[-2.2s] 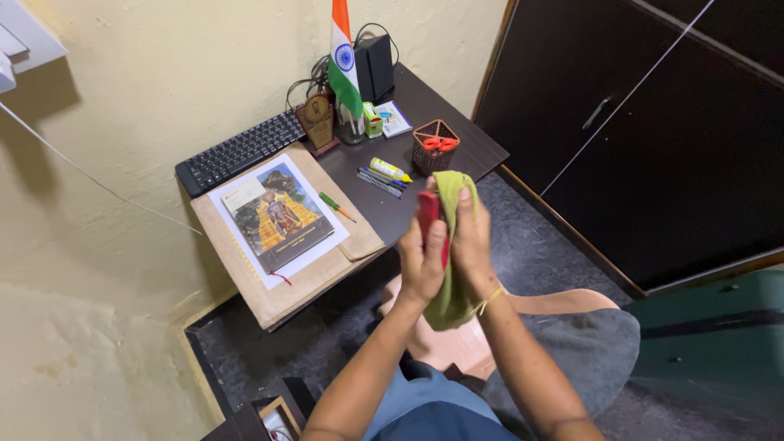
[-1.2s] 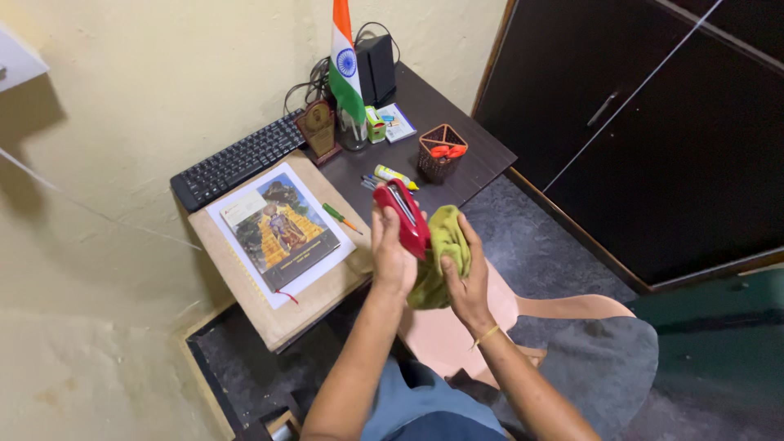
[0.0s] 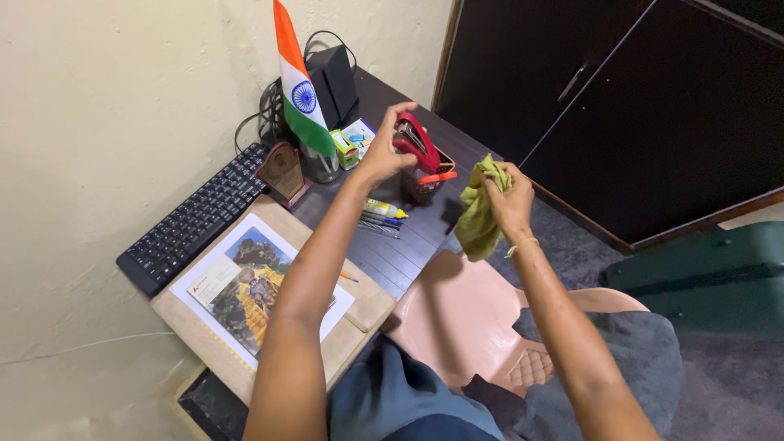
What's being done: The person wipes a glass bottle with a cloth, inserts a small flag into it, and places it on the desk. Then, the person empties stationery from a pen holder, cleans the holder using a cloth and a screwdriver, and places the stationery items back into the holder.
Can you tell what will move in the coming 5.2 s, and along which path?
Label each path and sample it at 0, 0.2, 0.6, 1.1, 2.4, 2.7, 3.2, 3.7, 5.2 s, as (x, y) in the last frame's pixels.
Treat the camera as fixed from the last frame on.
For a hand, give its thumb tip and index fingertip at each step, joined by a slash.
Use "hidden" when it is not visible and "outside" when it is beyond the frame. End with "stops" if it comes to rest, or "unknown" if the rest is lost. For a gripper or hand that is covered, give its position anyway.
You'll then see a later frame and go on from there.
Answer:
green cloth: (481, 211) (472, 208) (462, 213) (464, 215) (468, 217) (447, 262) (460, 253) (496, 240) (495, 235)
red stapler: (416, 142) (416, 141) (425, 159) (429, 159) (423, 168) stops
yellow glue bottle: (383, 209) (383, 209) (383, 209) (383, 209) (383, 209) (393, 210) (398, 202) (503, 286) (472, 235)
orange-handled scissors: (437, 178) (437, 178) (437, 178) (441, 171) (453, 161) stops
left hand: (414, 161)/(414, 110) (405, 159)/(423, 122) (417, 162)/(440, 151) (417, 163)/(443, 146) (388, 175)/(397, 155) (383, 216)/(390, 195) (394, 202)/(396, 193) (484, 268)/(498, 269) (480, 242)/(465, 225)
right hand: (485, 177)/(490, 168) (475, 173)/(480, 162) (462, 174)/(463, 162) (461, 171)/(460, 152) (467, 189)/(484, 165) (442, 233)/(452, 214) (493, 210)/(470, 200) (522, 200)/(494, 220) (548, 194)/(520, 195)

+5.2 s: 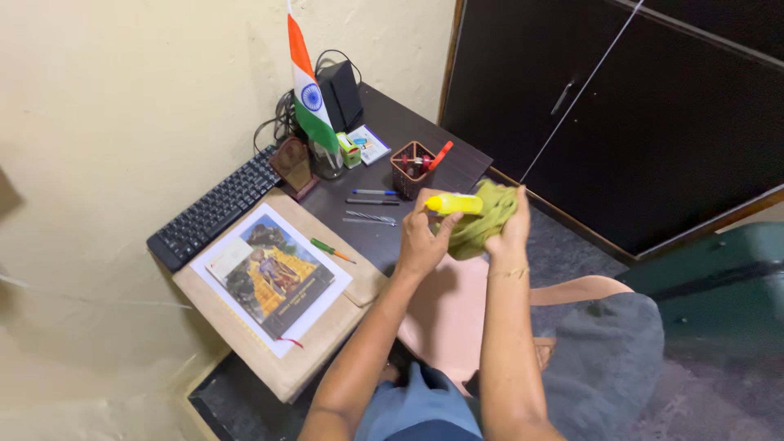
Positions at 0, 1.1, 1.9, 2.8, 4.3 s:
green cloth: (483, 220) (452, 229) (439, 235) (435, 238) (437, 230)
yellow glue bottle: (453, 205) (407, 133) (420, 156) stops
bunch of pens: (371, 206) (371, 206) (371, 206) (381, 199) (299, 218)
left hand: (461, 211)/(448, 198) (412, 136)/(407, 118) (387, 174)/(389, 161) (375, 217)/(382, 209) (321, 222)/(325, 220)
right hand: (527, 183)/(504, 184) (473, 193)/(465, 199) (464, 204)/(456, 186) (459, 214)/(446, 196) (408, 203)/(399, 197)

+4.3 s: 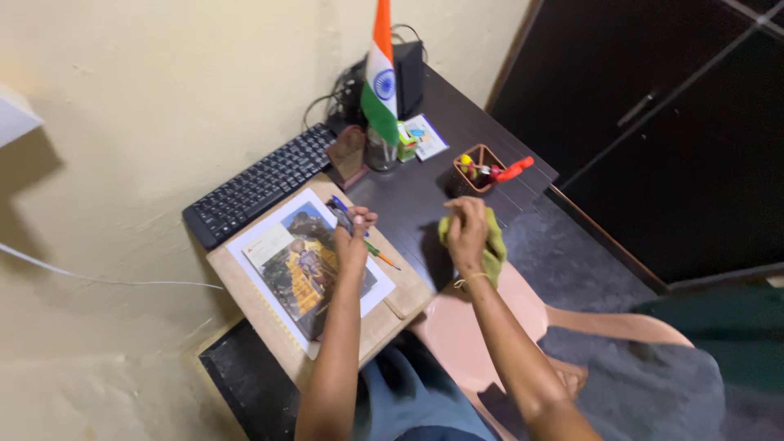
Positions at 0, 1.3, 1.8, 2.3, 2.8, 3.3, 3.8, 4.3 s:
green cloth: (488, 245) (450, 248) (487, 274) (471, 362) (499, 325) (497, 285) (501, 284) (495, 244)
bunch of pens: (344, 216) (379, 253) (458, 297) (492, 316) (520, 285) (481, 253) (521, 229) (533, 153)
left hand: (359, 213)/(363, 211) (393, 251)/(397, 246) (447, 245)/(458, 238) (474, 258)/(488, 257) (481, 270)/(489, 259) (476, 240)/(478, 250) (488, 242)/(482, 233) (483, 173)/(490, 158)
right hand: (460, 210)/(452, 202) (404, 255)/(393, 232) (543, 249)/(512, 240) (482, 272)/(473, 265) (482, 259)/(497, 233) (511, 230)/(505, 215) (481, 231)/(488, 223) (481, 167)/(491, 161)

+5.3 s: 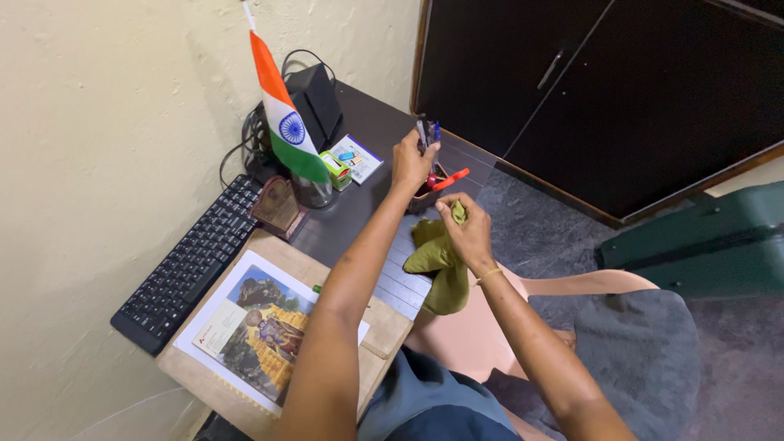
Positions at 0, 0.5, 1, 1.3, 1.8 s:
green cloth: (441, 260) (436, 263) (440, 265) (446, 263) (432, 273)
bunch of pens: (428, 137) (417, 139) (427, 164) (412, 184) (412, 184)
brown mesh pen holder: (428, 190) (428, 190) (428, 190) (423, 188) (394, 194)
left hand: (438, 145)/(430, 136) (431, 146)/(420, 130) (433, 156)/(418, 138) (413, 180)/(404, 151) (404, 222)/(374, 175)
right hand: (440, 205)/(444, 204) (435, 209)/(439, 207) (446, 209)/(449, 208) (454, 208)/(464, 189) (410, 217)/(415, 194)

